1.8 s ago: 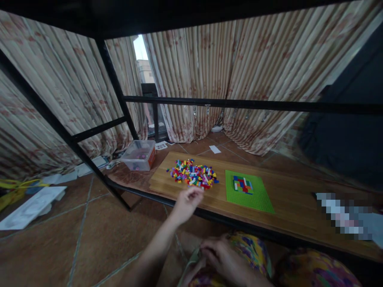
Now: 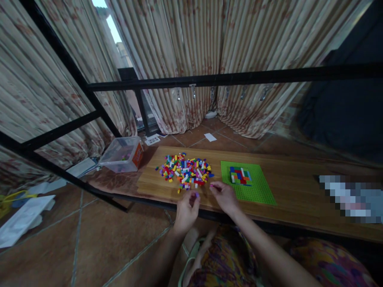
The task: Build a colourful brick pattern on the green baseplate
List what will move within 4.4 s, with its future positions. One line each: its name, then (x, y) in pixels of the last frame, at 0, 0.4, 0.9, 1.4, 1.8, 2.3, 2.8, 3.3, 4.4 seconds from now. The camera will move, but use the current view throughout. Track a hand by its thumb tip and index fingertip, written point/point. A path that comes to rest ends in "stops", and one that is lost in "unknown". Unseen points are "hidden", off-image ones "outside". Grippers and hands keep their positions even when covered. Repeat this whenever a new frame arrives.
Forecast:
small light purple brick: (197, 195) (196, 186) (192, 185) (192, 184) hidden hidden hidden hidden hidden
left hand: (199, 198)/(199, 195) (195, 189)/(198, 184) (193, 188)/(193, 179) (193, 188)/(194, 179) (194, 188)/(194, 179) (195, 187)/(194, 179) (198, 183)/(199, 175) stops
right hand: (210, 186)/(208, 187) (208, 184)/(204, 180) (202, 185)/(197, 182) (205, 181)/(201, 181) (206, 184)/(204, 182) (208, 185)/(206, 180) stops

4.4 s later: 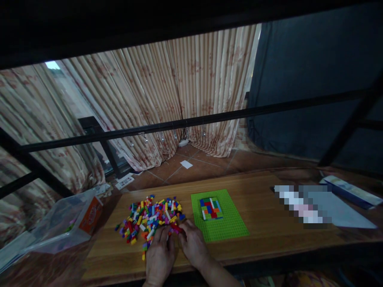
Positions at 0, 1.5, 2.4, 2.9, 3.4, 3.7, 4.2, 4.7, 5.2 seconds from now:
small light purple brick: hidden hidden hidden hidden hidden hidden (147, 237) (211, 240) (224, 221)
left hand: (170, 236)/(171, 227) (170, 236)/(171, 227) (168, 244)/(165, 233) (150, 249)/(150, 242) (131, 242)/(129, 236) (123, 233)/(124, 233) (147, 238)/(147, 238) (212, 238)/(209, 235) (226, 220)/(221, 218)
right hand: (183, 235)/(175, 231) (183, 234)/(175, 232) (183, 234)/(179, 232) (184, 235)/(181, 234) (182, 236)/(182, 234) (183, 235)/(181, 234) (184, 231)/(179, 228) (213, 245)/(207, 240) (225, 226)/(222, 226)

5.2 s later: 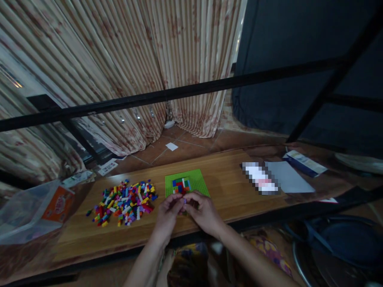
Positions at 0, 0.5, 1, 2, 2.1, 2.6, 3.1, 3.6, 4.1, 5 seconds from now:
small light purple brick: (184, 201) (179, 189) (171, 182) (191, 179) (190, 180) (189, 181) stops
small dark blue brick: hidden hidden (166, 183) (176, 184) stops
left hand: (185, 200)/(184, 198) (178, 187)/(179, 189) (165, 184)/(167, 182) (180, 189)/(179, 178) stops
right hand: (185, 205)/(182, 205) (178, 193)/(177, 190) (170, 185)/(171, 181) (190, 179)/(192, 180) (190, 180)/(191, 180) (189, 180)/(190, 181) stops

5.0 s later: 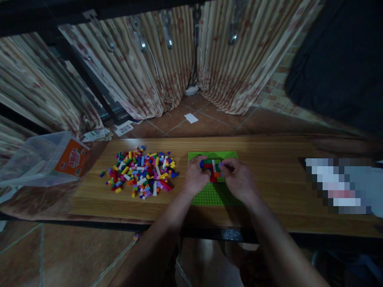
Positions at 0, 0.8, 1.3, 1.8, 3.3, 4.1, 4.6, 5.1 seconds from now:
small light purple brick: (220, 165) (218, 166) (217, 166) (224, 162) (229, 163) (222, 167) (222, 166) (223, 163)
left hand: (206, 171)/(208, 158) (207, 174)/(209, 159) (206, 174)/(206, 156) (225, 186)/(219, 165) (232, 189)/(220, 165) (233, 193)/(219, 166) (229, 192)/(219, 166) (207, 179)/(210, 166)
right hand: (222, 165)/(220, 166) (222, 169)/(217, 166) (221, 168)/(216, 165) (227, 163)/(225, 161) (231, 164)/(228, 162) (224, 168)/(223, 167) (222, 167)/(223, 166) (224, 164)/(223, 163)

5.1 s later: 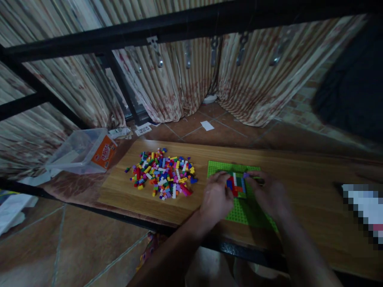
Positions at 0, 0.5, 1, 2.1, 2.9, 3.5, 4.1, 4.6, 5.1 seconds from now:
small light purple brick: (245, 175) (231, 172) (231, 171) (232, 173) stops
left hand: (228, 189)/(232, 176) (218, 181)/(220, 168) (225, 182)/(227, 169) (227, 182)/(227, 169) (228, 183)/(230, 170) (228, 183)/(229, 172) (179, 167)/(184, 160) (182, 165)/(183, 164) (188, 163)/(191, 164)
right hand: (247, 176)/(245, 175) (234, 172)/(231, 171) (234, 172)/(230, 171) (237, 171)/(233, 170) (235, 171)/(231, 171) (235, 172)/(232, 173) (237, 173)/(235, 173) (236, 172)/(234, 173) (241, 168)/(237, 167)

